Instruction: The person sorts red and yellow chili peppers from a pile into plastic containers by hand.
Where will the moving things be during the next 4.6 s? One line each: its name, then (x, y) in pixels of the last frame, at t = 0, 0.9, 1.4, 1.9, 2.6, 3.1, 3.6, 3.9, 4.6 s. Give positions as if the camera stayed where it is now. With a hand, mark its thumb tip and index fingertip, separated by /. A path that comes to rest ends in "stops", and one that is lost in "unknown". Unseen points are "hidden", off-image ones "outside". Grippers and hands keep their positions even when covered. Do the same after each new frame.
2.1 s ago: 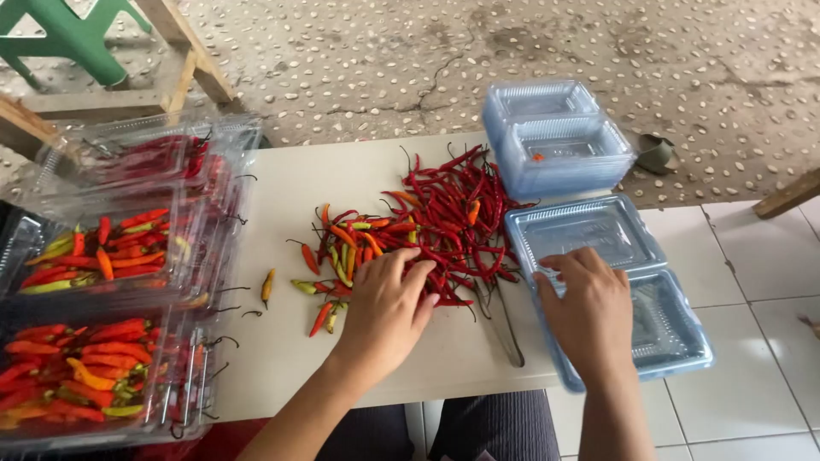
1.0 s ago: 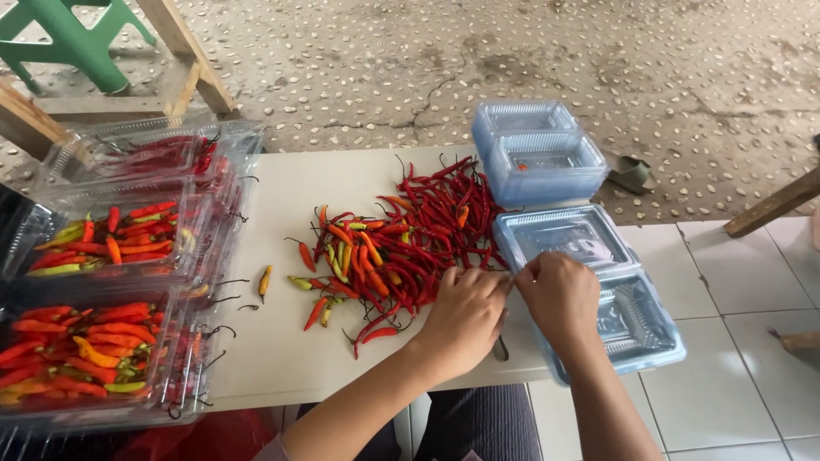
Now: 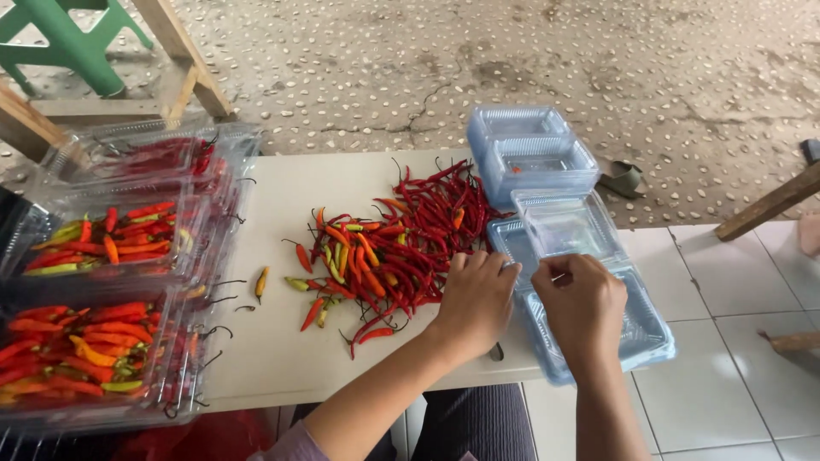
clear plastic clamshell container: (583, 261) (588, 263) (592, 261) (588, 265) (557, 265) (552, 268) (547, 267) (539, 272) (532, 272)
left hand: (509, 285)/(517, 270) (536, 276)/(552, 275) (538, 284)/(550, 275) (536, 289)/(551, 289) (517, 306)/(524, 256) (518, 315)/(529, 283) (499, 280)/(509, 261) (513, 318)/(502, 291) (513, 329)/(501, 294)
right hand: (545, 270)/(546, 273) (549, 296)/(549, 282) (545, 297)/(548, 284) (540, 297)/(541, 285) (532, 327)/(537, 311) (529, 328)/(533, 313) (502, 382)/(516, 301) (538, 328)/(544, 321) (527, 350)/(531, 320)

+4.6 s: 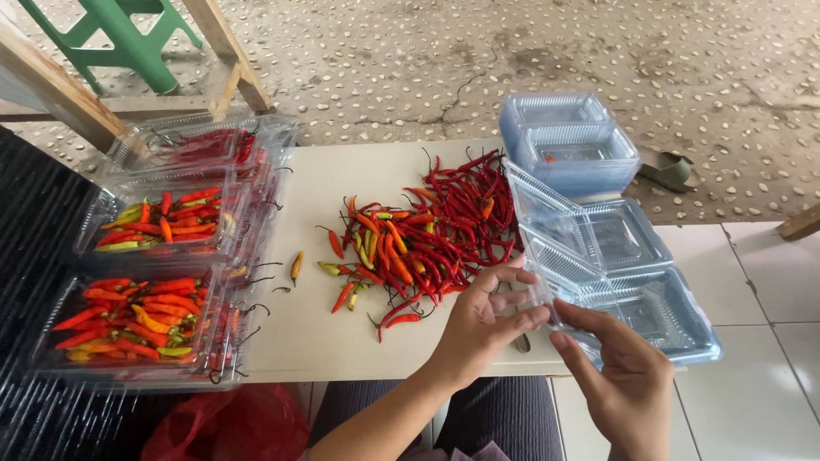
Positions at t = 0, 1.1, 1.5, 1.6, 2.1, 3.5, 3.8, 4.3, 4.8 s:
left hand: (540, 317)/(529, 282) (548, 332)/(534, 287) (549, 333)/(536, 287) (550, 333)/(535, 286) (548, 335)/(538, 288) (546, 336)/(537, 267) (548, 336)/(538, 286) (550, 331)/(536, 287) (553, 334)/(535, 275)

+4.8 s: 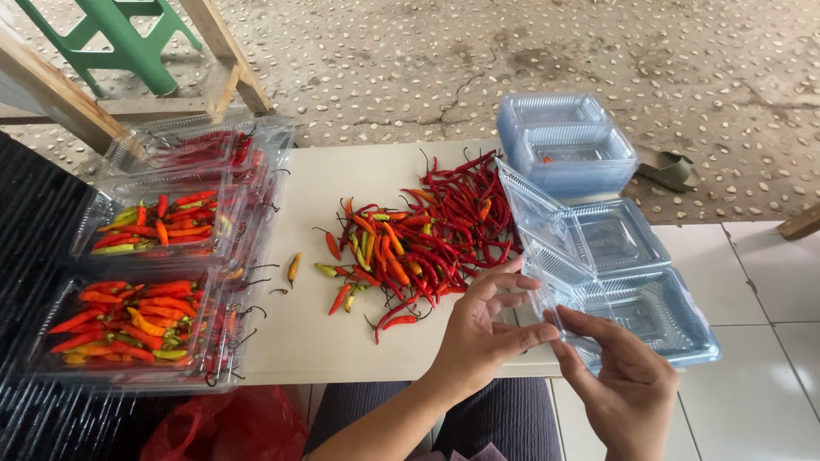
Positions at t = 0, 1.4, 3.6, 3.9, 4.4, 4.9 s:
clear plastic clamshell container: (556, 261) (550, 259) (653, 216) (565, 202) (397, 222) (352, 166)
metal tongs: (496, 311) (496, 311) (496, 311) (496, 311) (504, 302) (508, 296)
left hand: (548, 336)/(531, 276) (536, 330)/(533, 329) (579, 354)/(541, 301) (537, 338)/(534, 321) (343, 242)/(359, 211) (291, 201)/(300, 169)
right hand: (552, 347)/(564, 315) (537, 336)/(541, 316) (799, 221)/(757, 227) (670, 220)/(673, 206) (389, 333)/(384, 297) (516, 321)/(517, 316)

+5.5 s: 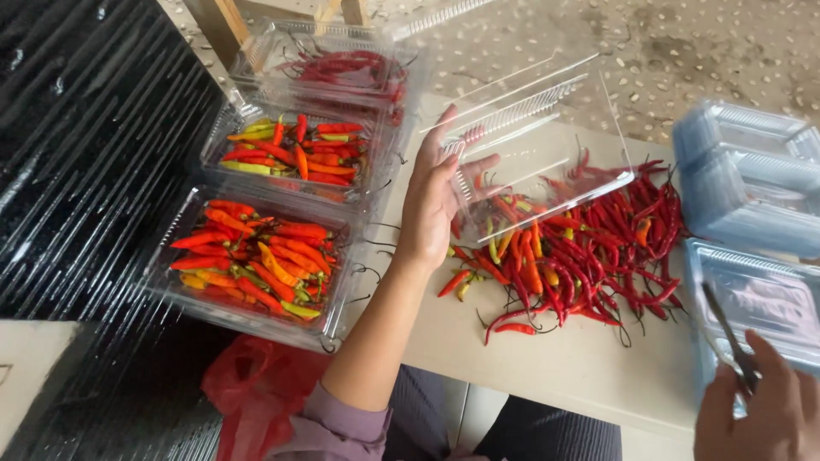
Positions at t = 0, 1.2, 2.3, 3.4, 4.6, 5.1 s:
clear plastic clamshell container: (519, 115) (504, 129) (487, 129) (519, 137) (523, 140) (484, 159)
metal tongs: (728, 339) (546, 305) hidden hidden (556, 314) (637, 319)
left hand: (455, 155)/(453, 109) (444, 169)/(438, 109) (439, 165)/(418, 98) (476, 175)/(462, 107) (482, 173)/(469, 111) (442, 192)/(447, 140)
right hand: (713, 364)/(738, 324) (559, 321)/(558, 298) (503, 274)/(498, 258) (588, 306)/(595, 296) (563, 329)/(562, 309) (641, 336)/(646, 318)

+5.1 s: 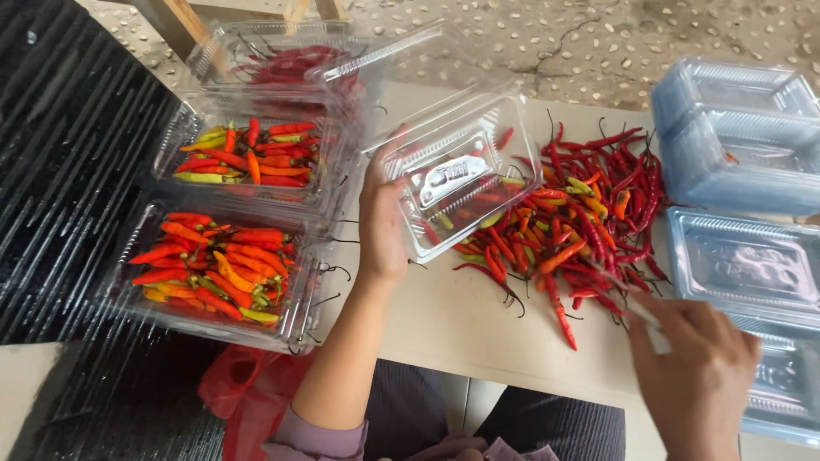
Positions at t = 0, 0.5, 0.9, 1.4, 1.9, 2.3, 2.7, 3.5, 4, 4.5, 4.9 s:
clear plastic clamshell container: (446, 147) (471, 157) (482, 162) (483, 175) (489, 176) (504, 184) (504, 182) (498, 185) (491, 174) (493, 175) (486, 175)
metal tongs: (628, 297) (620, 290) (705, 290) (645, 311) (698, 287) (526, 253) (528, 249) (649, 265) (598, 296) (591, 294) (624, 291)
small red chili pepper: hidden hidden hidden hidden (638, 241) (468, 248) (470, 242) (468, 248) (465, 242) stops
orange chili pepper: (561, 256) (561, 256) (561, 256) (561, 256) (561, 256) (561, 256) (561, 256) (561, 256) (561, 256) (542, 283) (546, 276)
left hand: (404, 185)/(407, 131) (408, 186)/(428, 158) (405, 182)/(431, 149) (414, 184)/(440, 151) (421, 185)/(442, 149) (434, 191)/(466, 157) (435, 199)/(464, 159) (428, 190)/(454, 151) (417, 187)/(443, 148) stops
right hand: (630, 315)/(634, 296) (623, 303)/(629, 280) (711, 312)/(725, 290) (660, 323)/(656, 305) (716, 302)/(725, 281) (543, 268)/(530, 254) (544, 261)/(534, 248) (670, 284)/(672, 262) (620, 309)/(607, 292) (613, 302)/(600, 292) (657, 302)/(649, 289)

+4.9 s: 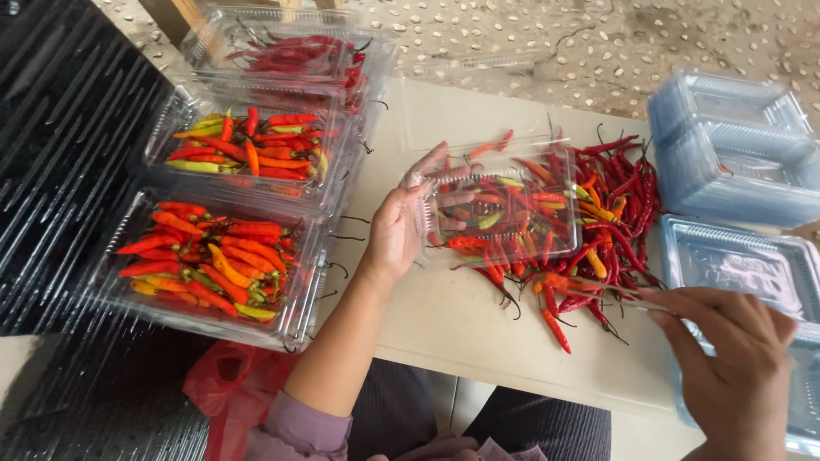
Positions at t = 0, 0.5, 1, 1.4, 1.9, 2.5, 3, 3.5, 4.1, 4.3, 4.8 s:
clear plastic clamshell container: (491, 177) (505, 189) (504, 189) (490, 174) (486, 167) (488, 166) (486, 164) (487, 164) (496, 182) stops
metal tongs: (624, 297) (537, 253) (527, 251) (599, 253) (551, 274) (638, 267) (610, 268) (619, 265) (524, 241) (508, 246) (570, 259)
orange chili pepper: (559, 282) (490, 242) (475, 245) (470, 228) (463, 223) (459, 223) (460, 222) (460, 223) (469, 237) stops
red chili pepper: hidden hidden hidden hidden hidden hidden hidden (586, 237) (484, 223) (471, 229) (467, 224)
left hand: (421, 185)/(446, 146) (437, 194)/(468, 160) (437, 197)/(469, 161) (422, 184)/(445, 143) (417, 184)/(434, 139) (413, 184)/(432, 140) (413, 184)/(431, 140) (413, 184)/(432, 140) (426, 192)/(454, 151) (430, 192)/(458, 154) (423, 187)/(447, 147)
right hand: (657, 309)/(649, 295) (560, 264)/(551, 252) (552, 262)/(539, 252) (632, 278)/(637, 258) (578, 287)/(577, 272) (654, 281)/(660, 268) (629, 280)/(631, 268) (638, 275)/(641, 264) (539, 253)/(535, 243) (523, 257)/(519, 243) (591, 264)/(587, 244)

